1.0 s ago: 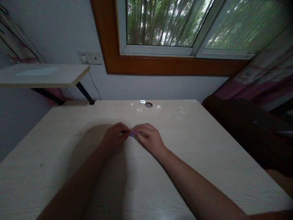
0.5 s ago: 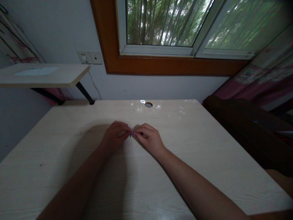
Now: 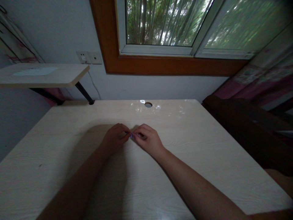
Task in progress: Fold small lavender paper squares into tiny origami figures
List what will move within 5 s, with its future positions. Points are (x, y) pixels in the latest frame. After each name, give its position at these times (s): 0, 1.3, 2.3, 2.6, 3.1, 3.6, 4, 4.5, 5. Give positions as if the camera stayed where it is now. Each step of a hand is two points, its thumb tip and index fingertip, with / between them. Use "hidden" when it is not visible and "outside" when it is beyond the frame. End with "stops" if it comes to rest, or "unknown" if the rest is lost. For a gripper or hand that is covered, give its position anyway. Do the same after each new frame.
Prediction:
left hand: (129, 134)/(130, 134) (131, 134)/(130, 128) (131, 133)/(129, 128) (131, 132)/(129, 127) (132, 133)/(130, 132) (131, 132)/(129, 129) (129, 131)/(129, 128) (130, 132)/(130, 131) (130, 133)/(131, 130)
right hand: (135, 135)/(133, 135) (133, 133)/(135, 130) (135, 132)/(135, 132) (135, 132)/(135, 130) (135, 132)/(134, 129) (135, 131)/(135, 131) (136, 130)/(135, 130) (136, 130)/(134, 130) (135, 132)/(134, 132)

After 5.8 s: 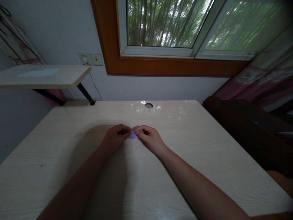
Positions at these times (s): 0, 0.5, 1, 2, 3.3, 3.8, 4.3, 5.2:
right hand: (136, 132)/(135, 133) (136, 132)/(135, 132) (137, 132)/(135, 132) (135, 134)/(134, 137) (135, 133)/(134, 137) (132, 137)/(134, 140) (132, 136)/(134, 142) (134, 134)/(133, 138)

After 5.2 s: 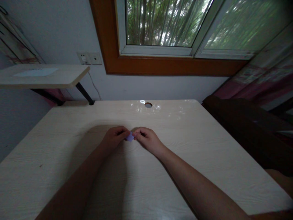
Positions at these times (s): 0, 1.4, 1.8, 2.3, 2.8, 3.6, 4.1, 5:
small folded lavender paper: (130, 137) (131, 137) (131, 137) (132, 136) (132, 134) (129, 130) (132, 132) (131, 133)
right hand: (134, 133)/(133, 138) (134, 134)/(134, 137) (134, 134)/(134, 137) (134, 133)/(133, 136) (134, 133)/(134, 137) (137, 129)/(135, 130) (134, 134)/(133, 136) (134, 135)/(132, 138)

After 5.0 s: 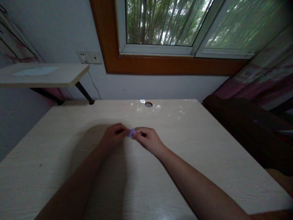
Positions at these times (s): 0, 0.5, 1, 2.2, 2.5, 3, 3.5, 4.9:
left hand: (129, 131)/(127, 134) (131, 134)/(130, 135) (130, 133)/(129, 136) (130, 130)/(129, 131) (130, 131)/(128, 134) (129, 133)/(125, 137) (130, 132)/(128, 135) (129, 130)/(130, 126)
right hand: (133, 134)/(132, 137) (132, 137)/(132, 140) (132, 138)/(132, 141) (135, 131)/(134, 135) (135, 133)/(133, 136) (138, 129)/(135, 131) (135, 134)/(133, 135) (138, 128)/(136, 130)

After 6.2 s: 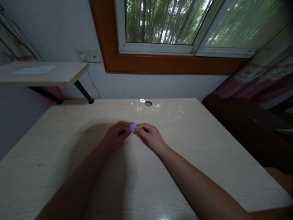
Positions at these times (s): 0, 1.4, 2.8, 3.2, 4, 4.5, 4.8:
left hand: (131, 131)/(134, 124) (130, 131)/(131, 126) (129, 130)/(131, 125) (130, 133)/(131, 125) (129, 133)/(131, 123) (128, 129)/(130, 130) (128, 129)/(129, 132)
right hand: (136, 128)/(135, 131) (134, 132)/(133, 134) (132, 136)/(130, 135) (134, 132)/(133, 133) (134, 133)/(135, 126) (135, 130)/(134, 128) (137, 129)/(135, 127)

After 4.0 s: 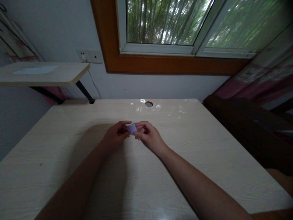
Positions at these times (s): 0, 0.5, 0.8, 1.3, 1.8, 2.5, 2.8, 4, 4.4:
small folded lavender paper: (131, 128) (132, 129) (132, 129) (133, 128) (134, 130) (134, 128) (133, 130) (133, 136) (135, 144)
left hand: (130, 133)/(131, 123) (129, 129)/(131, 130) (129, 129)/(129, 132) (127, 126)/(129, 126) (129, 130)/(130, 128) (130, 132)/(131, 131) (130, 131)/(130, 132) (131, 135)/(130, 138) (131, 143)/(131, 145)
right hand: (135, 134)/(136, 127) (136, 131)/(135, 129) (137, 129)/(135, 127) (139, 127)/(137, 126) (139, 128)/(137, 126) (141, 127)/(139, 125) (139, 129)/(136, 127) (142, 139)/(138, 135) (166, 156)/(160, 146)

